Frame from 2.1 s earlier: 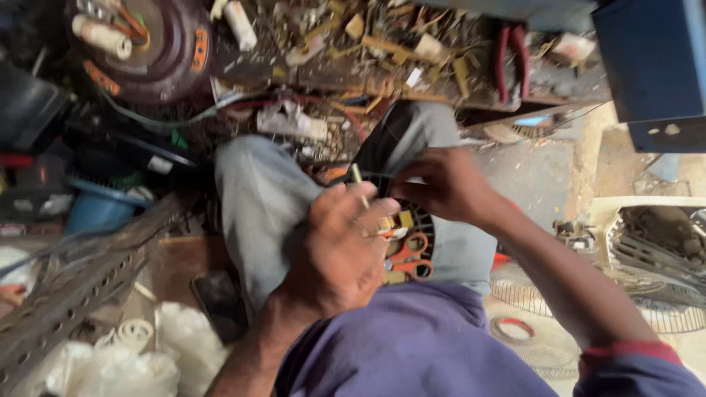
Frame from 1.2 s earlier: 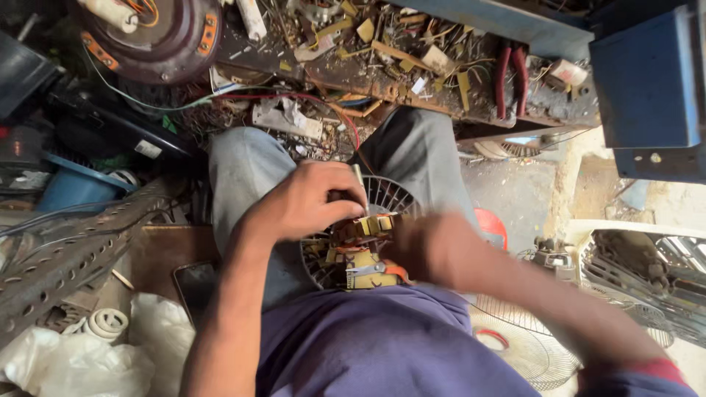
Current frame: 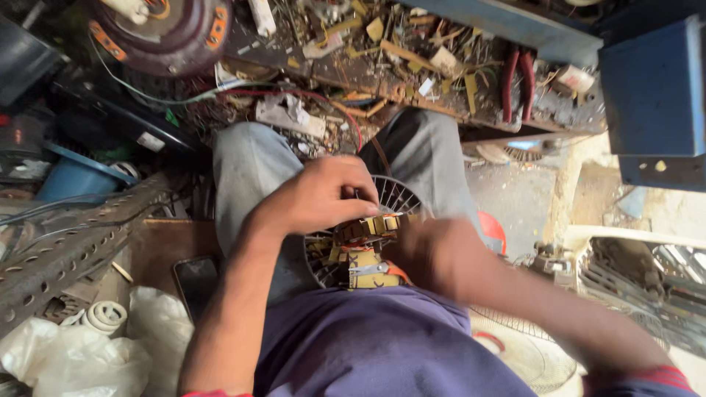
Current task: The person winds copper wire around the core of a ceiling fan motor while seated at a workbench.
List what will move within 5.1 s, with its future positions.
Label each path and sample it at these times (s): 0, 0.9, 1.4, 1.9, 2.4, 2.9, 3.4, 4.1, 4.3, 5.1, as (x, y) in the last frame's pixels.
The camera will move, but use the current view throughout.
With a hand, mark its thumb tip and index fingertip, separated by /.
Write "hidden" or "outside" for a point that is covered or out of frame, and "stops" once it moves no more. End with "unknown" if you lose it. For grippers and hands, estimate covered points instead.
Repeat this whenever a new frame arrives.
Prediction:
fan motor stator core with metal shaft: (367, 228) (379, 229) (372, 228) (379, 227) (376, 229) (372, 233) (374, 219) (377, 233) (382, 222) (383, 228)
thin copper wire: (394, 221) (398, 194) (434, 218) (415, 237) (394, 258) (394, 190) (397, 143) hidden hidden (397, 190)
left hand: (378, 205)/(373, 196) (390, 248)/(397, 226) (382, 249)/(393, 238) (383, 230)/(388, 222) (380, 207)/(381, 200) (387, 192)/(381, 177) (398, 193)/(390, 181) (390, 191)/(381, 174) (389, 239)/(393, 229) (400, 244)/(399, 232)
right hand: (404, 257)/(400, 241) (414, 197)/(414, 189) (434, 230)/(436, 224) (422, 262)/(442, 260) (404, 258)/(416, 251) (405, 203)/(401, 192) (404, 165)/(401, 158) (403, 204)/(410, 194) (434, 252)/(435, 246) (408, 189)/(408, 184)

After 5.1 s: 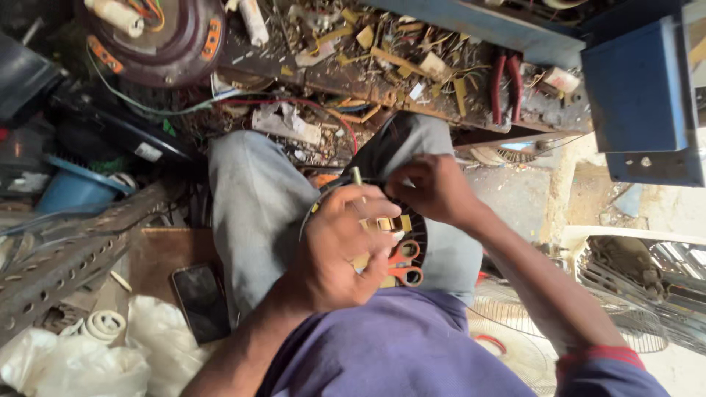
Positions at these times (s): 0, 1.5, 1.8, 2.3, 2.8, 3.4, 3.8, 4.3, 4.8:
fan motor stator core with metal shaft: (371, 225) (373, 223) (365, 228) (375, 217) (373, 219) (375, 221) (377, 225) (373, 239) (374, 229)
thin copper wire: (387, 187) (387, 184) (382, 186) (392, 190) (401, 194) (400, 192) (395, 259) (398, 234) (401, 210)
left hand: (388, 240)/(387, 228) (380, 251)/(378, 242) (375, 196)/(373, 184) (390, 216)/(388, 210) (385, 248)/(392, 233) (393, 244)/(396, 230) (372, 209)/(373, 201) (373, 202)/(373, 200) (378, 248)/(377, 246)
right hand: (398, 186)/(398, 182) (390, 191)/(390, 181) (381, 214)/(391, 208) (393, 167)/(391, 160) (411, 206)/(410, 196) (411, 199)/(412, 192) (405, 268)/(408, 258) (401, 226)/(395, 217) (406, 223)/(402, 216)

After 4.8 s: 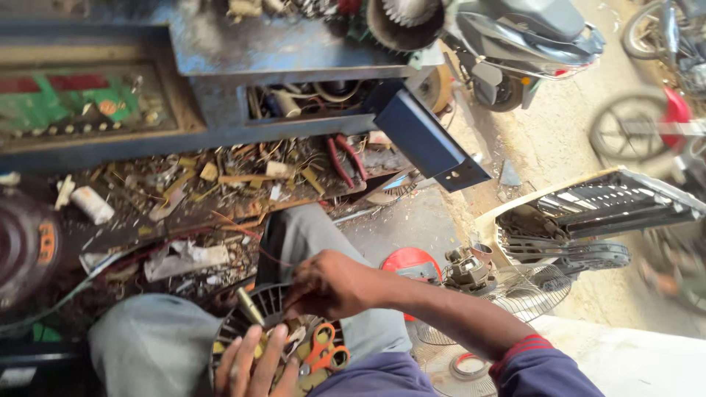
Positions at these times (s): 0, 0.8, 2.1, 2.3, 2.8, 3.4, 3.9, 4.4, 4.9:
fan motor stator core with metal shaft: (276, 336) (270, 324) (249, 330) (251, 342) (252, 336) (248, 338) (257, 330) (265, 336) (264, 337)
thin copper wire: (286, 309) (309, 302) (322, 301) (319, 293) (312, 275) (293, 285) (322, 305) (303, 359) (280, 324)
left hand: (287, 352)/(285, 352) (282, 351)/(283, 337) (271, 341)/(268, 332) (253, 319)/(254, 313) (276, 353)/(272, 341) (273, 352)/(269, 348) (274, 338)/(270, 334) (250, 316)/(259, 309) (263, 308)/(260, 303)
right hand: (295, 318)/(289, 314) (326, 312)/(311, 309) (330, 315)/(321, 308) (283, 264)/(276, 262) (320, 287)/(323, 284) (303, 292)/(294, 285) (335, 306)/(329, 303) (330, 355)/(321, 346) (311, 324)/(306, 316)

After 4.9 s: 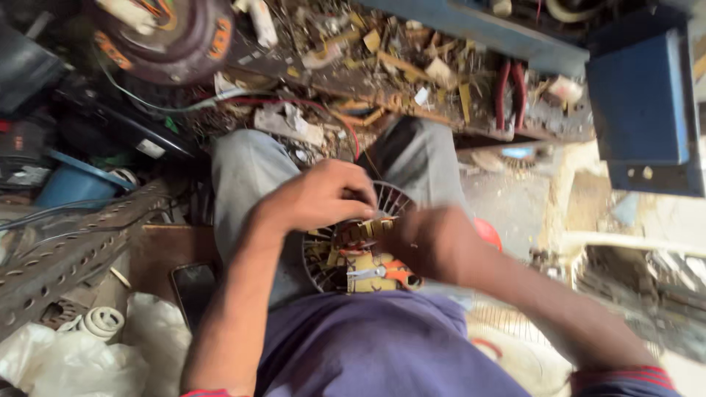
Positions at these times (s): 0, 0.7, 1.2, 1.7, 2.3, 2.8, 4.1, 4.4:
fan motor stator core with metal shaft: (365, 233) (380, 214) (376, 226) (376, 214) (376, 232) (379, 233) (375, 234) (373, 240)
thin copper wire: (381, 229) (404, 280) (386, 258) (388, 191) (395, 234) (394, 234) hidden (385, 218)
left hand: (376, 207)/(374, 200) (385, 224)/(387, 220) (377, 205)/(376, 197) (376, 234)/(370, 213) (384, 245)/(392, 204) (378, 250)/(378, 239) (365, 250)/(366, 237) (375, 252)/(374, 232)
right hand: (404, 246)/(405, 236) (423, 269)/(427, 261) (413, 265)/(415, 261) (408, 166)/(417, 147) (401, 242)/(406, 229) (398, 242)/(404, 229) (395, 240)/(371, 215) (385, 219)/(379, 212)

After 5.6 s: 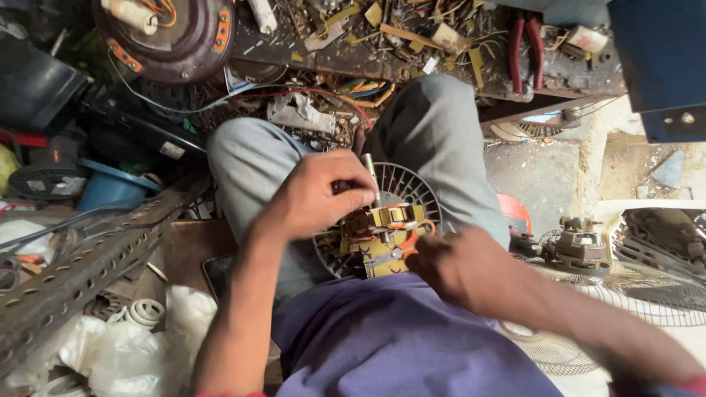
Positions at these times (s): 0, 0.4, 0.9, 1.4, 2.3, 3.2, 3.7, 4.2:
fan motor stator core with metal shaft: (385, 217) (380, 204) (380, 211) (382, 205) (374, 215) (378, 214) (386, 209) (379, 213)
thin copper wire: (407, 256) (404, 119) (435, 229) (400, 156) (389, 160) (391, 242) (389, 161) (439, 188)
left hand: (380, 195)/(382, 189) (399, 190)/(393, 179) (391, 237)/(388, 230) (394, 221)/(391, 211) (387, 170)/(378, 158) (376, 183)/(376, 175) (390, 218)/(391, 213) (391, 232)/(397, 219)
right hand: (427, 252)/(421, 240) (418, 130)/(412, 130) (450, 244)/(444, 239) (408, 155)/(405, 149) (397, 177)/(401, 170) (411, 267)/(395, 243) (399, 157)/(400, 150) (442, 211)/(440, 203)

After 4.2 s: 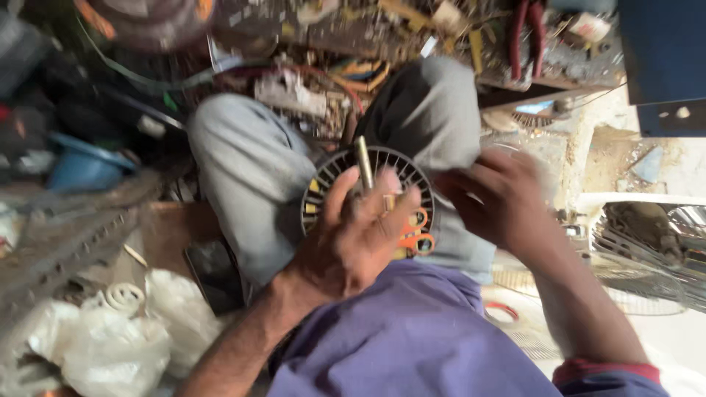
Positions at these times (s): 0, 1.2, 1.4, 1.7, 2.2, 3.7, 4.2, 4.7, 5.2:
thin copper wire: (434, 179) (426, 174) (393, 121) (430, 227) (396, 239) (395, 150) (451, 184) (384, 212) (394, 135)
left hand: (386, 225)/(392, 212) (391, 224)/(397, 212) (390, 159)/(385, 151) (389, 209)/(396, 197) (379, 179)/(381, 172) (399, 190)/(401, 182) (395, 224)/(400, 215) (381, 167)/(379, 163) (394, 159)/(384, 150)
right hand: (436, 202)/(435, 194) (428, 194)/(421, 186) (398, 146)/(398, 140) (438, 225)/(433, 218) (413, 229)/(421, 218) (407, 156)/(406, 147) (446, 206)/(453, 196) (400, 218)/(412, 218) (410, 157)/(411, 146)

